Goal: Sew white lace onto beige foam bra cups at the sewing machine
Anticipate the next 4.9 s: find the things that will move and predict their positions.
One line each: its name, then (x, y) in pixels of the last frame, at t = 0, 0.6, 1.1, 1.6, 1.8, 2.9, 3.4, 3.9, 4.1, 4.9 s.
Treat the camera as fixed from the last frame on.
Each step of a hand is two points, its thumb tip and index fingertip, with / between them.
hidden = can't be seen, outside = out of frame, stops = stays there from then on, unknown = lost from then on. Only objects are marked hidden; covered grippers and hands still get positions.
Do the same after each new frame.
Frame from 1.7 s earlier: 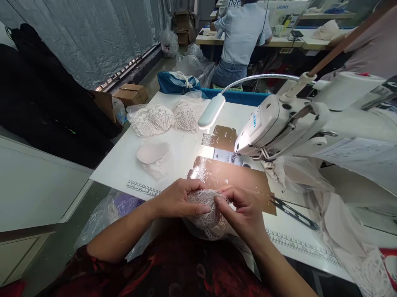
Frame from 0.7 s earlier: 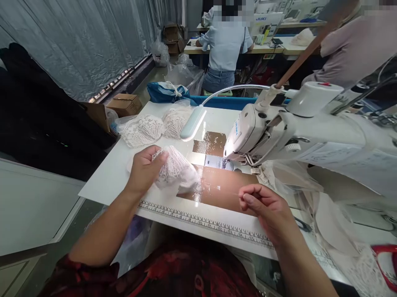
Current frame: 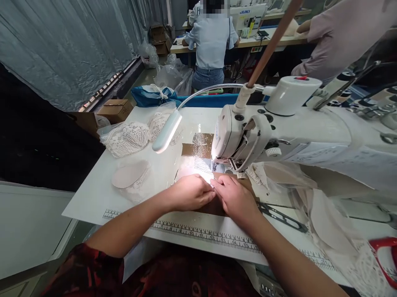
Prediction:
beige foam bra cup with white lace: (195, 173) (198, 171) (197, 167) (195, 178) (193, 195) (195, 197) (203, 198) (204, 199) (203, 199) (193, 184)
left hand: (216, 193)/(207, 201) (210, 175)/(215, 172) (210, 174)/(214, 166) (202, 192)/(209, 186) (198, 181)/(205, 173) (188, 168)/(191, 162) (206, 200)/(209, 183) (211, 191)/(213, 176) (211, 190)/(214, 174) (205, 187)/(201, 190)
right hand: (220, 189)/(211, 184) (226, 184)/(212, 172) (228, 187)/(213, 175) (226, 185)/(213, 177) (224, 189)/(209, 184) (220, 188)/(211, 188) (228, 190)/(218, 190) (226, 187)/(216, 182) (227, 188)/(217, 181) (229, 188)/(217, 184)

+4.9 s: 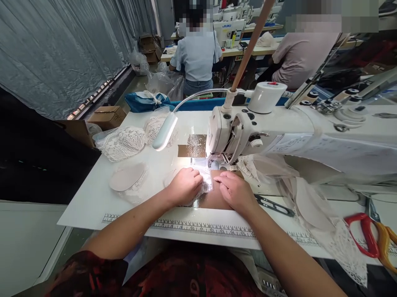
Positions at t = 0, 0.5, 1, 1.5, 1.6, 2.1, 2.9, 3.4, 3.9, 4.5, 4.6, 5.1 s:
left hand: (202, 183)/(198, 187) (197, 185)/(202, 186) (199, 190)/(209, 190) (196, 189)/(208, 188) (195, 189)/(207, 188) (199, 193)/(210, 188) (201, 192)/(210, 187) (196, 191)/(209, 184) (200, 188)/(209, 176) (202, 170)/(198, 174) (202, 169)/(198, 175) (202, 172)/(204, 174)
right hand: (224, 183)/(213, 180) (219, 192)/(211, 193) (226, 200)/(212, 192) (226, 200)/(212, 193) (226, 199)/(212, 192) (226, 200)/(212, 193) (226, 195)/(214, 188) stops

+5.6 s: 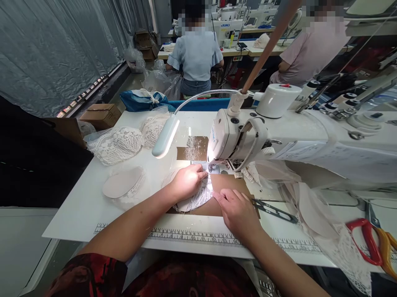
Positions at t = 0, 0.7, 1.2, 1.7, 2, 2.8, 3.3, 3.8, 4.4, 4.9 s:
beige foam bra cup with white lace: (190, 189) (190, 189) (190, 186) (189, 183) (190, 176) (189, 167) (190, 169) (188, 188) stops
left hand: (202, 177)/(206, 175) (206, 179)/(207, 176) (206, 179)/(207, 171) (201, 186)/(209, 178) (200, 179)/(208, 173) (201, 176)/(209, 173) (199, 174)/(208, 168) (202, 178)/(206, 175) (206, 179)/(209, 174) (203, 185)/(201, 183)
right hand: (226, 200)/(214, 195) (224, 199)/(213, 192) (223, 196)/(213, 189) (224, 195)/(215, 194) (223, 191)/(214, 188) (222, 183)/(210, 175) (222, 183)/(210, 174) (220, 184)/(209, 179) (221, 185)/(210, 181) (223, 183)/(214, 176)

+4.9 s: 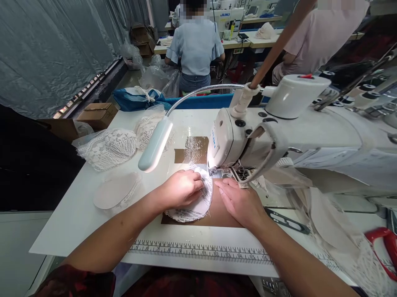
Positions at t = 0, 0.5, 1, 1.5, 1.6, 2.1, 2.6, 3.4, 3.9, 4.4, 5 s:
beige foam bra cup with white lace: (189, 195) (190, 196) (189, 196) (189, 196) (189, 196) (189, 195) (189, 195) (192, 189) (193, 182) (192, 176) (190, 176)
left hand: (203, 192)/(201, 189) (204, 191)/(203, 187) (206, 192)/(198, 192) (207, 193)/(200, 192) (207, 192)/(200, 192) (208, 200)/(204, 197) (207, 195)/(207, 192) (207, 188)/(211, 181) (204, 185)/(210, 178) (205, 184)/(208, 173) (206, 194)/(210, 184)
right hand: (226, 189)/(215, 181) (225, 190)/(212, 184) (225, 191)/(212, 188) (225, 191)/(212, 188) (225, 191)/(213, 188) (219, 200)/(213, 201) (222, 192)/(211, 186) (222, 189)/(212, 181) (224, 191)/(211, 183) (221, 188)/(210, 180) (222, 187)/(211, 180)

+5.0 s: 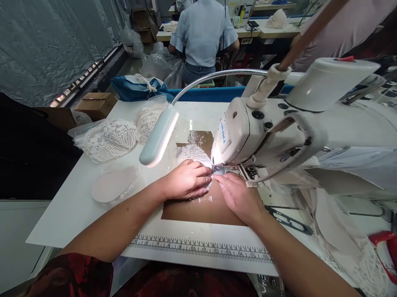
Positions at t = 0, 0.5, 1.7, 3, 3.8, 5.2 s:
beige foam bra cup with white lace: (192, 172) (193, 174) (193, 170) (190, 171) (192, 167) (192, 156)
left hand: (209, 190)/(213, 181) (209, 185)/(213, 179) (206, 180)/(201, 183) (210, 185)/(211, 180) (208, 177)/(204, 181) (200, 169)/(203, 162)
right hand: (225, 184)/(213, 176) (225, 186)/(213, 177) (227, 185)/(215, 176) (226, 185)/(213, 177) (216, 179)/(212, 174) (220, 184)/(210, 177)

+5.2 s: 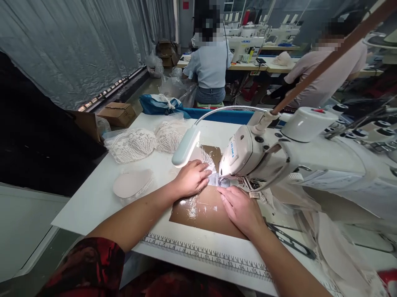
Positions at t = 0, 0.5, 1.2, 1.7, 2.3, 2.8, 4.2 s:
beige foam bra cup with white lace: (200, 167) (193, 165) (190, 160) stops
beige foam bra cup with white lace: (133, 185) (133, 185) (197, 228) (203, 213) (207, 213) (200, 205) (199, 193)
left hand: (208, 179)/(211, 173) (188, 176)/(188, 163) (198, 211)/(205, 194) (207, 183)/(209, 184) (218, 198)/(219, 191) (214, 195)/(219, 183) (209, 192)/(216, 185)
right hand: (225, 196)/(217, 188) (223, 196)/(217, 190) (228, 197)/(224, 198) (221, 204)/(220, 205) (223, 198)/(219, 194) (223, 196)/(219, 189) (231, 198)/(218, 190)

